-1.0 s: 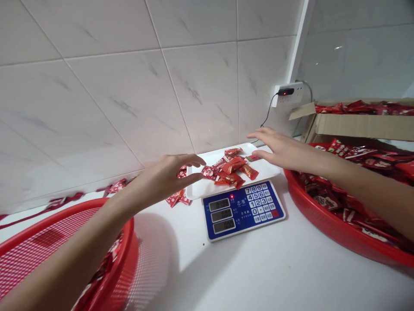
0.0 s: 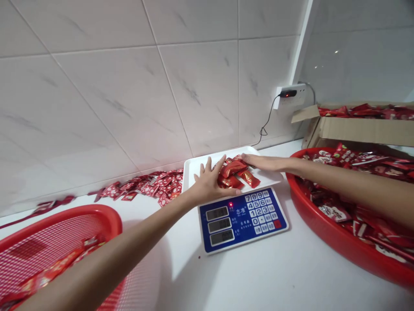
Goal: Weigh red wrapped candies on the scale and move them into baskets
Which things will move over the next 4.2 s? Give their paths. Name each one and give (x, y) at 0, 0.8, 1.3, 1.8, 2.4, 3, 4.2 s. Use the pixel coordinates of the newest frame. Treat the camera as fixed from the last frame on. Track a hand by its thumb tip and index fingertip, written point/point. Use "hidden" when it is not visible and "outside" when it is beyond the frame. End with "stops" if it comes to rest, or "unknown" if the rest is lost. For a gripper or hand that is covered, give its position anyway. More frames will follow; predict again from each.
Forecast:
first bunch of red wrapped candies: (235, 174) (241, 169) (239, 160) (205, 154) (197, 172) (170, 157) (217, 162)
left hand: (241, 194)/(223, 156) (246, 183)/(243, 160) (237, 170)/(241, 158) (212, 160)/(207, 142) (205, 171)/(199, 162) (187, 166)/(179, 158) (229, 163)/(225, 157)
right hand: (238, 157)/(230, 167) (244, 133)/(222, 163) (257, 138)/(253, 154) (215, 193)/(221, 147) (198, 202)/(196, 175) (202, 169)/(211, 169) (217, 149)/(213, 159)

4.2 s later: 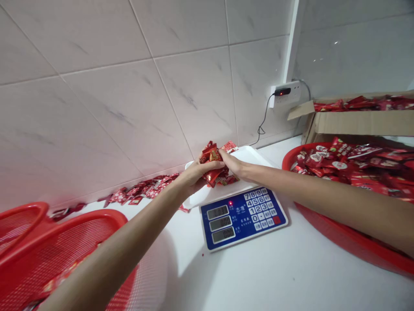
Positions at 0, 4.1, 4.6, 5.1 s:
flat red snack packet: hidden hidden (307, 183) (310, 162)
left hand: (225, 164)/(222, 159) (169, 242)/(179, 224) unknown
right hand: (214, 151)/(210, 161) (246, 165)/(236, 151) (333, 216)/(296, 192) (321, 160)/(306, 162)

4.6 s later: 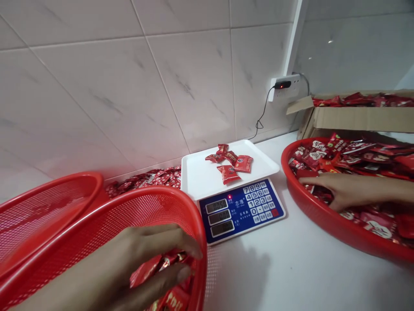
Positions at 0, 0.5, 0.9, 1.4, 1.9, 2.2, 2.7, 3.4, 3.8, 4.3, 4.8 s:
flat red snack packet: (308, 175) (316, 153) (230, 179) stops
small handful of red candies: hidden hidden hidden hidden (313, 167) (245, 139) (239, 119) (244, 134) (244, 129) (243, 132) (267, 172)
right hand: (330, 207)/(293, 185) (322, 153)/(307, 155) (269, 170)/(258, 163) unknown

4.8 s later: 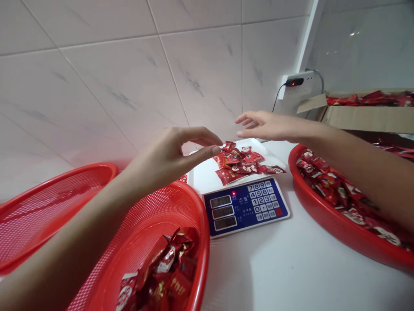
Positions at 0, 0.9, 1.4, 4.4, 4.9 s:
bunch of red candies and snack packets: hidden hidden hidden (324, 163) (286, 156)
red mesh basket: (52, 209) (52, 209) (52, 209) (56, 212) (96, 206)
left hand: (223, 149)/(224, 151) (236, 171)/(234, 144) (234, 179)/(238, 151) (120, 187)/(103, 201) (161, 201)/(151, 215)
right hand: (236, 137)/(234, 126) (254, 179)/(243, 142) (246, 175)/(234, 154) (325, 169)/(313, 157) unknown

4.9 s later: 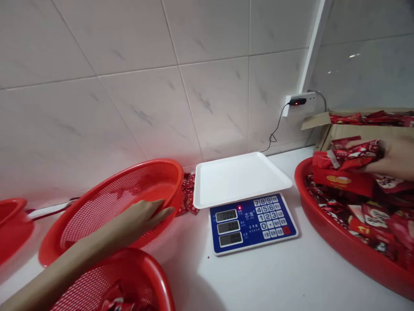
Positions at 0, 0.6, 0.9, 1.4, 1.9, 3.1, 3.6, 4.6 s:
bunch of red candies and snack packets: (293, 172) (244, 162) (244, 167) (242, 173) stops
red mesh basket: (115, 212) (135, 205) stops
left hand: (170, 210)/(160, 224) (229, 174)/(224, 163) (228, 167)/(227, 158) (230, 192)/(229, 191) (212, 231)/(214, 235) (223, 190)/(220, 192) (208, 169)/(204, 168) unknown

